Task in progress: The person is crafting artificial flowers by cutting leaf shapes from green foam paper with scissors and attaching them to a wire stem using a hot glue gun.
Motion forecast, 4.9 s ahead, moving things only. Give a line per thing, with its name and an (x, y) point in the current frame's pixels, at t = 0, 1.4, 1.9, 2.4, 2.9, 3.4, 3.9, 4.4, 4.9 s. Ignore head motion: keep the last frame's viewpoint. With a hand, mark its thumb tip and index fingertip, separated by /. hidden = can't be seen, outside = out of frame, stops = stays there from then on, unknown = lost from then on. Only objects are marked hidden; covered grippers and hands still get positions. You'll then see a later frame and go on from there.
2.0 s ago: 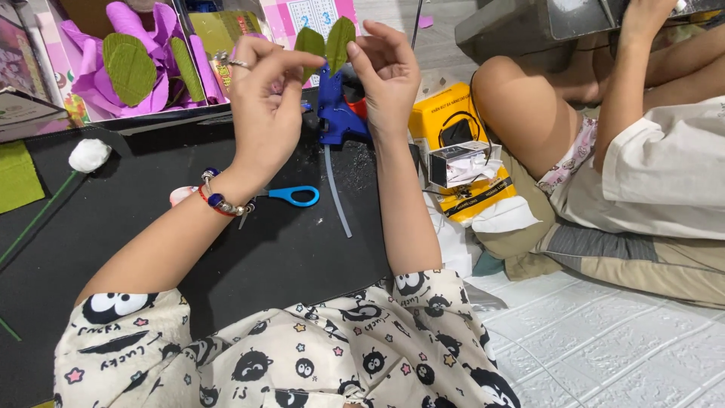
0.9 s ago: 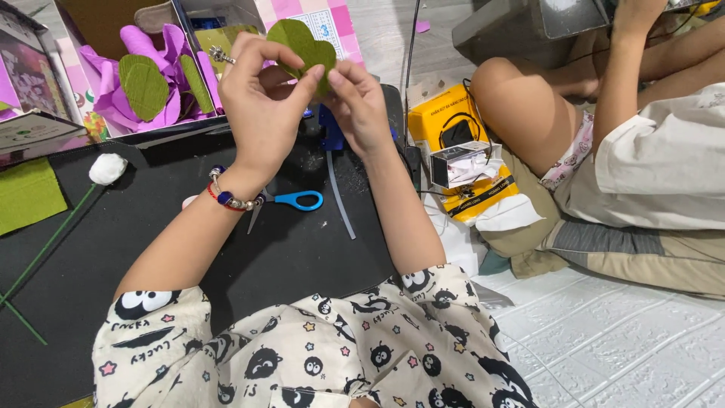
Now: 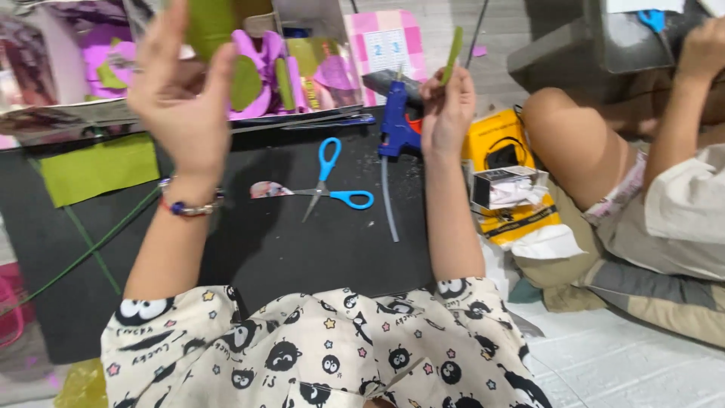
green crepe paper leaf: (210, 25) outside (155, 146) (166, 156) (171, 148) (238, 177) (243, 163) (247, 169) (250, 170)
small green crepe paper leaf: (452, 54) (267, 109) (208, 134) (192, 159) stops
green crepe paper leaf: hidden hidden hidden hidden (234, 62) (240, 169) (245, 158) (248, 165) (252, 166)
left hand: (234, 46)/(182, 5) outside (110, 170)/(142, 135) (128, 167)/(153, 138) (159, 176)/(160, 131) (234, 182)/(204, 140) (234, 174)/(232, 154) (244, 170)/(251, 166) (244, 172)/(244, 163)
right hand: (452, 72)/(443, 71) (308, 112)/(316, 116) (266, 126)/(266, 126) (246, 78)/(263, 61) (256, 51)/(254, 46) (246, 152)/(246, 152) (257, 153)/(254, 149) (258, 164)/(256, 161) (259, 163)/(261, 159)

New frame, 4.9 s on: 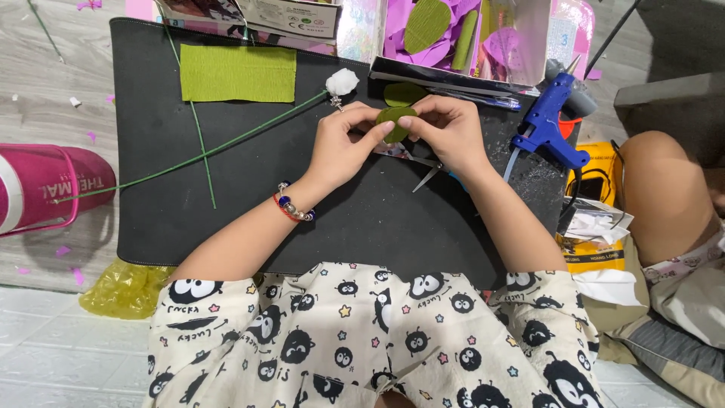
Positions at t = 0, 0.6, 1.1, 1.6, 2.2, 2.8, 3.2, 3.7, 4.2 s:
green crepe paper leaf: (393, 125) (392, 121) (391, 117) (392, 115) (373, 93) (359, 85) (362, 88) (392, 119) (390, 118)
green crepe paper leaf: (397, 121) (394, 119) (394, 114) (396, 112) (454, 60) (461, 14) outside (434, 102) hidden
green crepe paper leaf: (427, 24) (427, 24) (427, 24) (427, 24) (427, 24) (427, 24) (443, 8) (399, 113) (394, 113)
left hand: (390, 125)/(391, 116) (387, 124)/(387, 111) (380, 116)/(382, 107) (362, 92)/(378, 97) (363, 99)/(363, 92) (348, 86)/(350, 82) (352, 88)/(355, 83) (380, 114)/(388, 111) (384, 121)/(385, 107)
right hand: (403, 121)/(407, 118) (401, 121)/(401, 113) (402, 116)/(401, 106) (403, 114)/(406, 105) (469, 68)/(469, 57) (419, 12)/(461, 12) (465, 2)/outside (420, 114)/(417, 106) (458, 8)/outside

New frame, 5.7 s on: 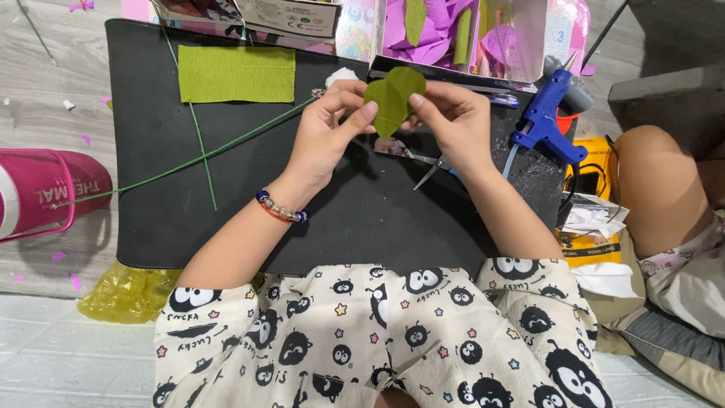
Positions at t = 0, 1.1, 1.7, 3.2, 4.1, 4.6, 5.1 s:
green crepe paper leaf: (384, 108) (391, 112) (392, 111) (331, 93) hidden hidden hidden
small green crepe paper leaf: (411, 94) (411, 94) (411, 94) (352, 104) hidden hidden hidden
green crepe paper leaf: (404, 91) (396, 106) (397, 105) (424, 22) stops
yellow plastic bag: (125, 294) (125, 294) (125, 294) (125, 294) (125, 294) (125, 294) (113, 327)
patterned paper leaf template: (392, 147) (392, 147) (392, 147) (392, 147) (388, 152) (373, 143) (363, 143)
left hand: (371, 105)/(372, 109) (377, 109)/(376, 104) (376, 110)/(376, 102) (347, 90)/(343, 75) unknown
right hand: (415, 98)/(413, 87) (406, 109)/(400, 104) (409, 109)/(403, 104) (474, 113)/(471, 86) (408, 149)/(397, 152) (388, 146)/(381, 146) (375, 143)/(366, 140)

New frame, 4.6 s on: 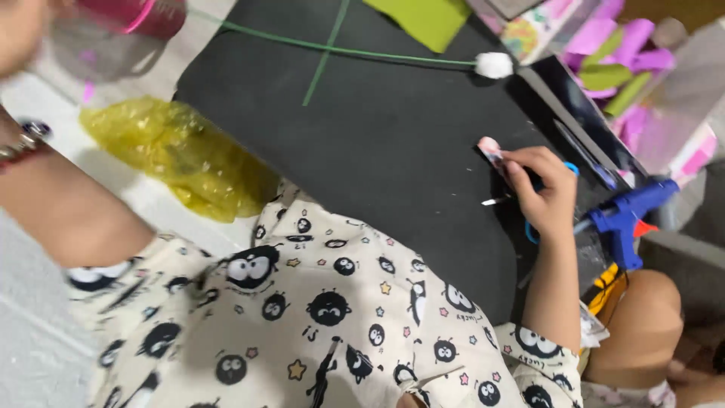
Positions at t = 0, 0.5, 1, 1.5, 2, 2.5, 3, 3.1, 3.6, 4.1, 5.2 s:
yellow plastic bag: (181, 153) (160, 170) (150, 179) (161, 186) (174, 170) (175, 168) (162, 189) (164, 188) (155, 181) (184, 149) (272, 88)
blue-handled scissors: (523, 202) (523, 202) (523, 202) (523, 202) (523, 202) (523, 202) (523, 202) (523, 202) (523, 202) (523, 202) (540, 207)
patterned paper leaf template: (494, 153) (480, 147) (480, 141) (475, 150) (474, 147) (477, 145) (476, 144) (476, 144) (479, 144) (496, 144) (531, 148)
left hand: (53, 93)/(45, 101) (175, 156)/(162, 128) (166, 164)/(95, 150) (129, 171)/(125, 184) (158, 144)/(158, 144) (193, 125)/(156, 120) (132, 147)/(126, 161) (162, 136)/(107, 124) (147, 151)/(137, 172) (135, 129)/(135, 135) (514, 129)/(513, 146)
right hand: (510, 163)/(502, 159) (495, 154)/(489, 146) (493, 148)/(489, 141) (491, 154)/(489, 148) (492, 152)/(489, 148) (495, 151)/(491, 145) (496, 150)/(494, 144) (495, 150)/(493, 144) (499, 150)/(496, 146) (520, 153)/(512, 152) (532, 189)/(554, 171)

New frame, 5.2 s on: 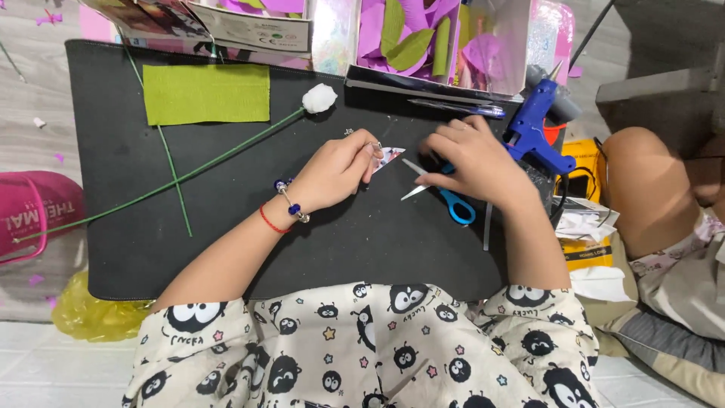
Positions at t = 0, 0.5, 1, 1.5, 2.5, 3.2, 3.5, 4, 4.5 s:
left hand: (365, 146)/(376, 159) (378, 165)/(388, 177) (382, 166)/(389, 177) (378, 162)/(371, 187) (387, 175)/(369, 178) (379, 168)/(380, 181) (376, 164)/(376, 176) (373, 158)/(379, 165) (380, 169)/(388, 167)
right hand: (420, 179)/(428, 154) (388, 170)/(384, 160) (394, 163)/(396, 164) (389, 168)/(388, 166) (396, 171)/(392, 179) (400, 163)/(398, 158) (401, 160)/(406, 163) (394, 174)/(398, 175) (410, 165)/(413, 174)

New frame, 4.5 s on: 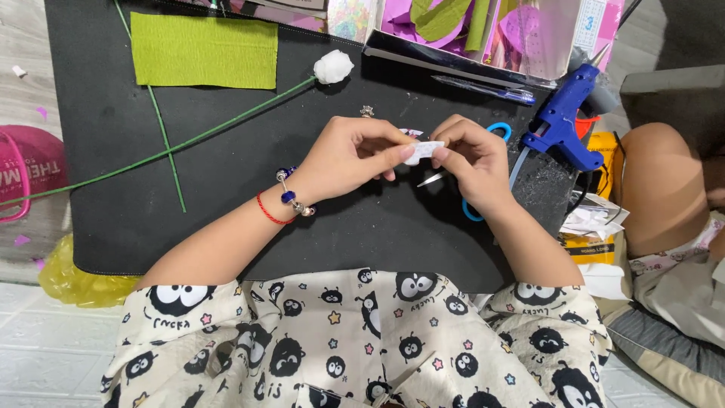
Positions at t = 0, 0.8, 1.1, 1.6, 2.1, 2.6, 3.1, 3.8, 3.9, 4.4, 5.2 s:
small white paper slip: (424, 151) (412, 154) (421, 155) (422, 153) (422, 155) (423, 158) (428, 167) (430, 174) (429, 172) (431, 167) (427, 176)
left hand: (403, 152)/(411, 149) (407, 159)/(409, 152) (407, 158)/(417, 150) (407, 168)/(417, 145) (403, 163)/(415, 150) (402, 168)/(415, 161) (407, 171)/(420, 166) (407, 179)/(421, 176) (407, 176)/(420, 173) (403, 171)/(415, 174) (406, 167)/(413, 183)
right hand: (435, 148)/(437, 159) (424, 160)/(433, 153) (429, 157)/(432, 145) (431, 155)/(433, 143) (449, 146)/(424, 140) (452, 149)/(426, 143) (453, 156)/(431, 157) (459, 167)/(434, 166) (460, 166)/(433, 162) (458, 177)/(441, 158) (446, 174)/(449, 175)

